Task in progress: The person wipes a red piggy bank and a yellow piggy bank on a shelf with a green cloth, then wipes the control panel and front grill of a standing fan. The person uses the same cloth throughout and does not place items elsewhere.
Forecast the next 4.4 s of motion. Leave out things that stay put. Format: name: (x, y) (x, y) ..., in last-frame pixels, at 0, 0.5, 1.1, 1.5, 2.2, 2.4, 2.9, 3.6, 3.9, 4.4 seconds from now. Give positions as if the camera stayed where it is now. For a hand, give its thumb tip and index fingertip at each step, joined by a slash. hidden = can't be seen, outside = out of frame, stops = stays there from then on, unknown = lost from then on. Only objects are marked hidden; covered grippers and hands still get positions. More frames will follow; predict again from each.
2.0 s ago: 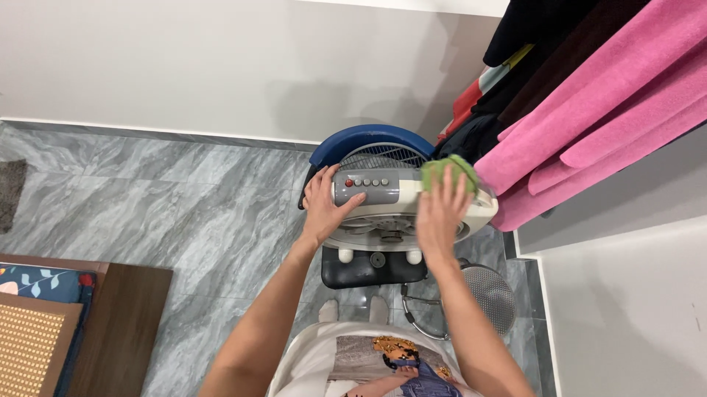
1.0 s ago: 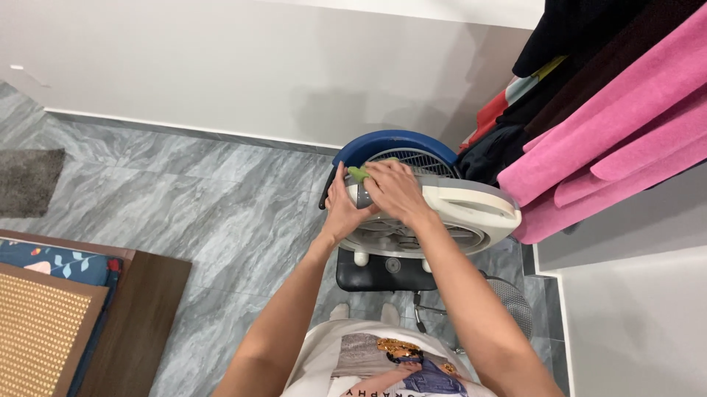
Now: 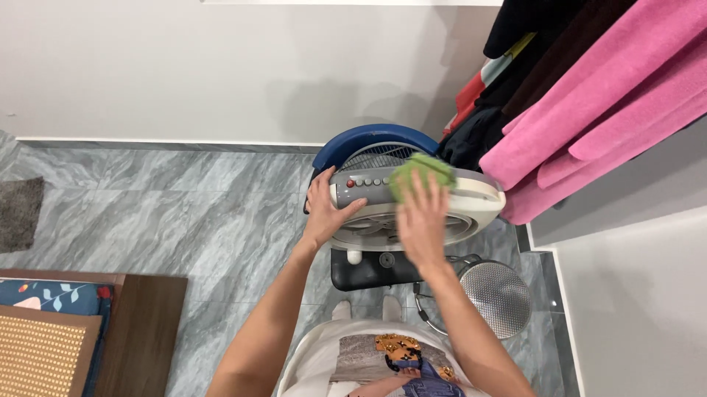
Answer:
green cloth: (421, 176) (489, 180) (410, 193) (378, 217) (333, 197) (302, 205) (332, 189) (302, 196) (334, 198) (305, 203)
left hand: (367, 203)/(335, 166) (368, 204)/(336, 168) (372, 212)/(343, 174) (357, 215)/(365, 206) (346, 211)/(336, 182) (308, 205)/(306, 213) (358, 199)/(353, 177) (304, 191)/(305, 200) (358, 208)/(341, 185) (305, 203)/(306, 212)
right hand: (402, 203)/(398, 180) (485, 199)/(495, 184) (402, 216)/(398, 199) (395, 201)/(387, 195) (392, 174)/(391, 165) stops

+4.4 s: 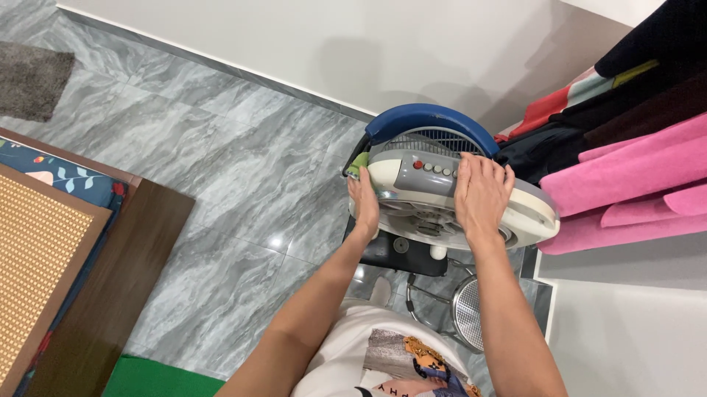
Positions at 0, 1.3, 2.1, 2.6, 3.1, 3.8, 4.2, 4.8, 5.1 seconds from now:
green cloth: (358, 165) (461, 196) (457, 157) (395, 146) (395, 151) (356, 165) (403, 158) (366, 159) (374, 155)
left hand: (362, 165)/(352, 174) (477, 232)/(484, 202) (475, 176)/(469, 166) (396, 143)/(383, 146) (401, 173)/(398, 169) (352, 161)/(353, 176) (426, 171)/(422, 157) (361, 151)/(355, 160) (380, 161)/(370, 155)
right hand: (463, 163)/(462, 155) (505, 176)/(493, 164) (500, 177)/(493, 169) stops

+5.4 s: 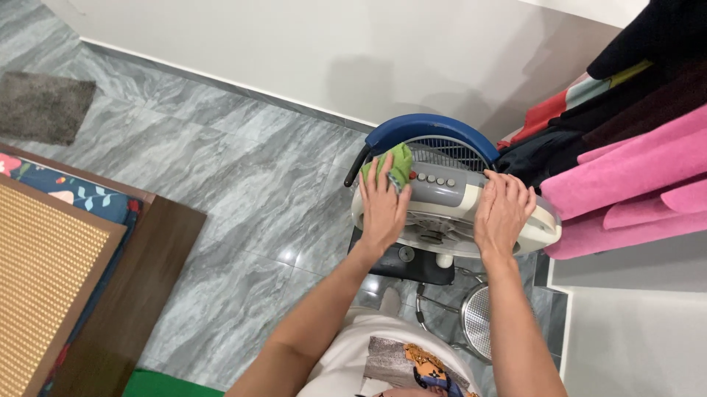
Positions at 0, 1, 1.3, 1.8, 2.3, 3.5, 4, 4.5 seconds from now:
green cloth: (390, 167) (396, 167) (376, 161) (351, 179) (390, 166) (382, 170) (377, 181) (458, 207)
left hand: (409, 187)/(402, 173) (418, 184)/(411, 175) (376, 171)/(374, 165) (352, 176)/(352, 188) (407, 179)/(405, 168) (400, 186)/(391, 174) (402, 196)/(376, 176) (468, 244)/(476, 213)
right hand: (490, 185)/(485, 173) (493, 183)/(485, 172) (492, 184)/(485, 173) (494, 183)/(487, 174) (493, 183)/(487, 172) (492, 183)/(485, 172) (494, 182)/(487, 170) (500, 212)/(502, 191)

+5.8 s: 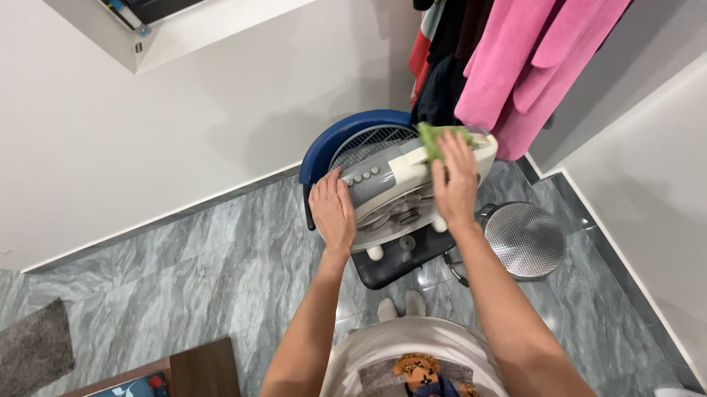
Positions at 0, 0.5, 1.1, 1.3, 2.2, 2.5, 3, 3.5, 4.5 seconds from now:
green cloth: (444, 140) (445, 138) (484, 142) (464, 160) (411, 147) (418, 137) (357, 165) (475, 128) (471, 126)
left hand: (339, 182)/(341, 167) (323, 172)/(341, 174) (346, 183)/(345, 161) (367, 191)/(351, 161) (367, 195)/(329, 166) stops
right hand: (434, 159)/(437, 137) (430, 159)/(429, 146) (480, 151)/(497, 137) (442, 176)/(458, 159) (395, 174)/(394, 155) (415, 148)/(415, 137) (346, 178)/(351, 165) (476, 127)/(480, 121) (475, 123)/(483, 123)

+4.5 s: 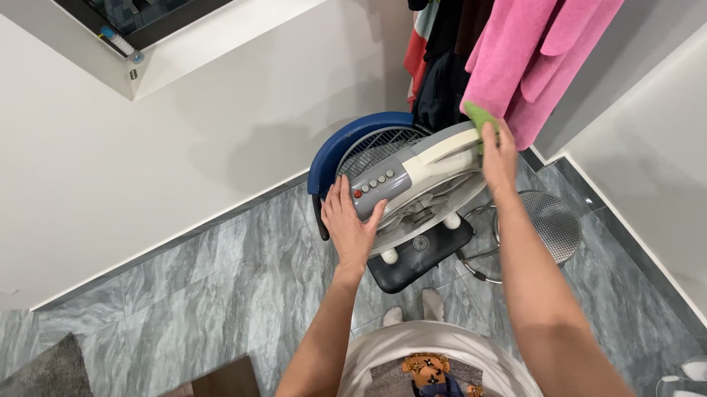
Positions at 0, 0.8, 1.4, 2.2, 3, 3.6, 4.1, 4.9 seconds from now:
green cloth: (482, 120) (351, 182) (465, 126) (414, 170) (452, 165) (426, 168) (384, 191) (356, 182)
left hand: (386, 201)/(343, 176) (384, 203)/(328, 176) (386, 202)/(343, 175) (385, 202)/(345, 176) (385, 198)/(345, 175) (344, 201)/(342, 176) (332, 198)/(341, 176) (333, 197)/(337, 179)
right hand: (487, 117)/(493, 116) (344, 192)/(346, 184) (471, 135)/(469, 122) (397, 202)/(398, 177) (434, 183)/(445, 166) (405, 195)/(412, 166) (384, 222)/(372, 199) (346, 192)/(346, 179)

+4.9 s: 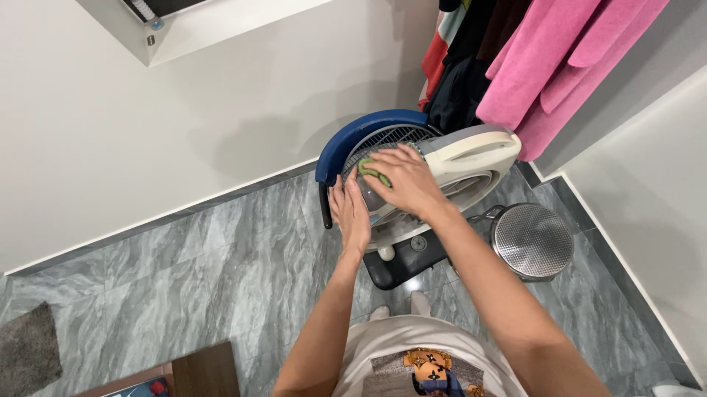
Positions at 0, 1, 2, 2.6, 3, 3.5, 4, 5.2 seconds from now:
green cloth: (373, 171) (460, 138) (492, 123) (450, 145) (486, 125) (494, 123) (440, 144) (458, 138)
left hand: (350, 182)/(354, 167) (389, 191)/(349, 165) stops
right hand: (363, 179)/(363, 167) (436, 151)/(438, 137) (488, 131)/(490, 121) (429, 166)/(429, 144) (490, 131)/(490, 121) (496, 125)/(498, 119) (424, 162)/(421, 144) (435, 155)/(436, 141)

